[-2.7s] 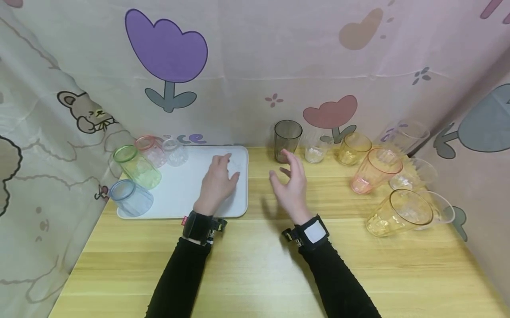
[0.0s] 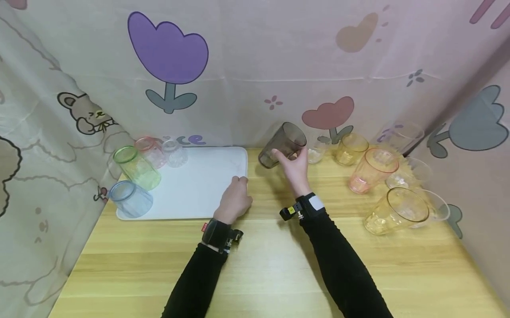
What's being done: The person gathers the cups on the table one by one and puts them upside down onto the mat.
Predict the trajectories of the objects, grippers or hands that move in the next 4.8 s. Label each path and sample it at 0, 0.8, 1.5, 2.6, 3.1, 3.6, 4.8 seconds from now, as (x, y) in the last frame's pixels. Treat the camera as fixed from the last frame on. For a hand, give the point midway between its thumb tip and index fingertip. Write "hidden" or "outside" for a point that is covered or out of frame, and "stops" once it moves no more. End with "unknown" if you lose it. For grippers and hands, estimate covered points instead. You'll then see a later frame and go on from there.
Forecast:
dark gray tall cup: (282, 145) (267, 158) (248, 151) (179, 153) (168, 158) (167, 162) (166, 166)
left hand: (250, 191) (258, 168) (242, 158) (177, 147) (165, 153) (162, 157) (162, 148)
right hand: (287, 144) (276, 155) (269, 157) (248, 195) (247, 196) (246, 196) (251, 175)

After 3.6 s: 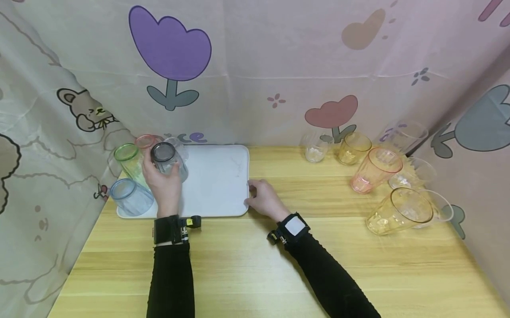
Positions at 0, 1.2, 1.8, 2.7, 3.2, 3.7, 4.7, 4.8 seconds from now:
small clear cup: (316, 147) (316, 147) (316, 147) (316, 147) (318, 146) (315, 148) (294, 146) (291, 146)
left hand: (163, 155) (163, 146) (231, 157) (253, 187) (253, 188) (254, 188) (255, 183) (256, 178)
right hand: (248, 195) (253, 174) (309, 140) (331, 145) (328, 144) (323, 147) (305, 143) (303, 143)

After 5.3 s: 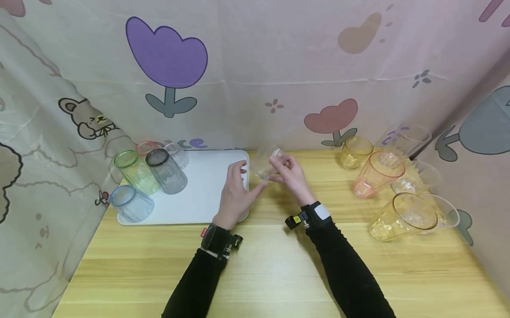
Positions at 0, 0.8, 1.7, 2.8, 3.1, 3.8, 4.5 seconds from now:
small clear cup: (268, 163) (250, 164) (201, 157) (182, 187) (175, 194) (168, 199) (166, 201)
left hand: (259, 173) (249, 168) (204, 149) (186, 180) (178, 184) (167, 189) (163, 191)
right hand: (278, 160) (268, 159) (249, 197) (249, 201) stops

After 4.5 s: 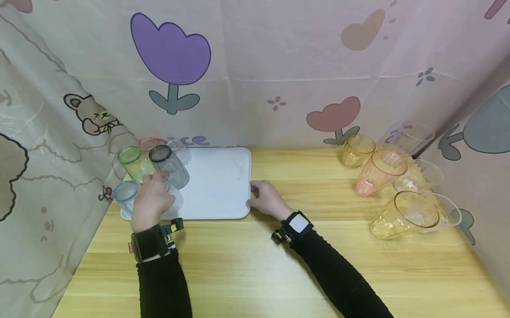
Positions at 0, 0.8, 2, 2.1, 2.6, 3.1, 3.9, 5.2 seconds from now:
tall pink cup: (381, 172) (381, 172) (381, 172) (381, 172) (381, 172) (384, 169) (383, 167) (298, 161)
left hand: (165, 187) (181, 164) (237, 177) (237, 177) (241, 179) (250, 192) (252, 197) (258, 186)
right hand: (250, 198) (263, 173) (366, 181) (367, 181) (385, 180) (390, 173) (392, 169) (311, 157)

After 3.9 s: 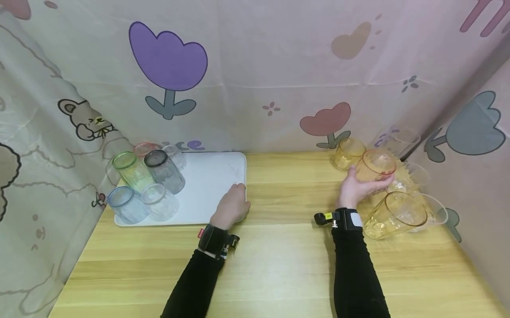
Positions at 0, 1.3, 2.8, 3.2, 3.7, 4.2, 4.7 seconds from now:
tall pink cup: (374, 169) (294, 163) (233, 164) (209, 164) (203, 163) (198, 154) (197, 149)
left hand: (248, 200) (254, 189) (235, 163) (210, 157) (202, 153) (197, 144) (194, 138)
right hand: (381, 170) (306, 159) (258, 181) (249, 196) (248, 200) stops

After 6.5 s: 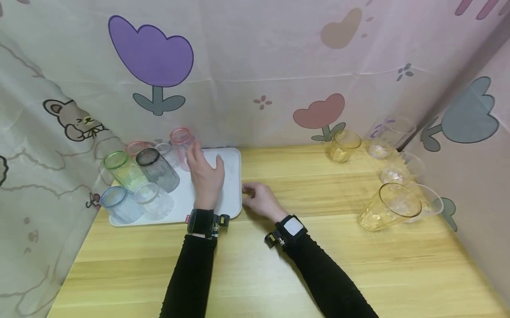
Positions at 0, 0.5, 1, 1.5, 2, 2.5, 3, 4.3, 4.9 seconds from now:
short amber cup: (345, 146) (345, 146) (345, 146) (345, 146) (345, 146) (344, 144) (344, 145) (317, 134) (285, 142)
left hand: (209, 148) (239, 169) (243, 182) (242, 184) (242, 184) (242, 183) (242, 183) (243, 184) (247, 178)
right hand: (245, 195) (253, 182) (283, 150) (337, 130) (358, 141) (355, 146) (352, 145) (328, 127) (294, 138)

